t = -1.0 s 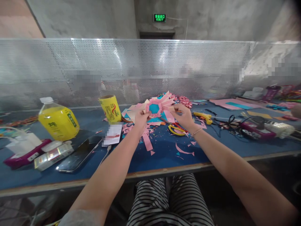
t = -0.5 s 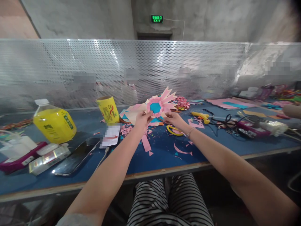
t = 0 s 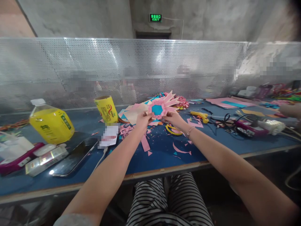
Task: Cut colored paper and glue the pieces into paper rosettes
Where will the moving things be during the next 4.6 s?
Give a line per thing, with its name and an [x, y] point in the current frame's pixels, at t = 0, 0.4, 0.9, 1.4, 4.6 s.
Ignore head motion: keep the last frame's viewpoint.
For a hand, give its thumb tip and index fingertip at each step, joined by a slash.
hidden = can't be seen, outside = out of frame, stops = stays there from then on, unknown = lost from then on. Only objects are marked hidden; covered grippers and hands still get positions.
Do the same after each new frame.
pink paper rosette with blue center: [158, 109] [157, 110] [157, 110] [156, 109] [153, 117]

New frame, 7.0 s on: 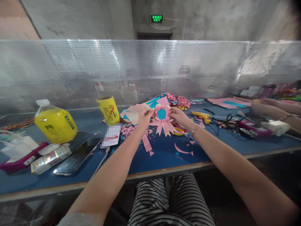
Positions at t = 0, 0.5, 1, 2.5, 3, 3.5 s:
pink paper rosette with blue center: [162, 116] [185, 100] [160, 129] stops
blue paper sheet: [153, 103] [153, 103] [153, 103] [153, 103] [132, 115] [139, 113]
cream paper sheet: [136, 113] [136, 113] [142, 113] [152, 113] stops
right hand: [168, 116]/[169, 112] [183, 104]/[181, 103] [164, 124]/[165, 126] [171, 130]/[169, 123] [174, 129]/[175, 129] [175, 130]/[175, 127]

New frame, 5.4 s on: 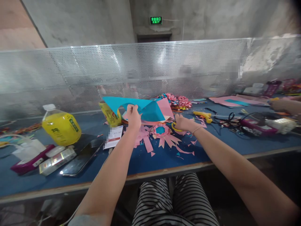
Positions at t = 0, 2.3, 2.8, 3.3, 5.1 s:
yellow and red scissors: [178, 126] [197, 106] [195, 108] [192, 109] [195, 107]
blue paper sheet: [139, 108] [175, 103] [175, 109] [175, 117] [162, 129]
cream paper sheet: hidden hidden [142, 111] hidden [149, 109]
right hand: [175, 125]/[175, 121] [190, 103]/[193, 102] unknown

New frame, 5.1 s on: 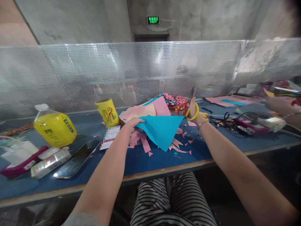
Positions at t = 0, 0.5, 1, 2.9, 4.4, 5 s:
yellow and red scissors: [192, 107] [183, 114] [184, 112] [176, 114] stops
blue paper sheet: [159, 129] [151, 118] [153, 114] [134, 96] hidden hidden
left hand: [147, 121]/[146, 120] [145, 112]/[141, 111] [145, 109]/[140, 107] [136, 107]/[136, 109] unknown
right hand: [194, 96]/[182, 105] [174, 108]/[178, 110] [174, 107]/[173, 113] [170, 112]/[174, 115] stops

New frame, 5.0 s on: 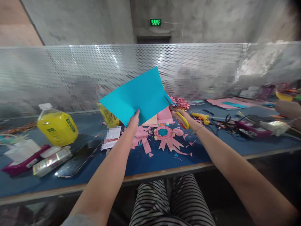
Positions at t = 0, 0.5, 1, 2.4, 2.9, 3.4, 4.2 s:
blue paper sheet: hidden [140, 99] [139, 99] [141, 101] [143, 102] [144, 103] [146, 104]

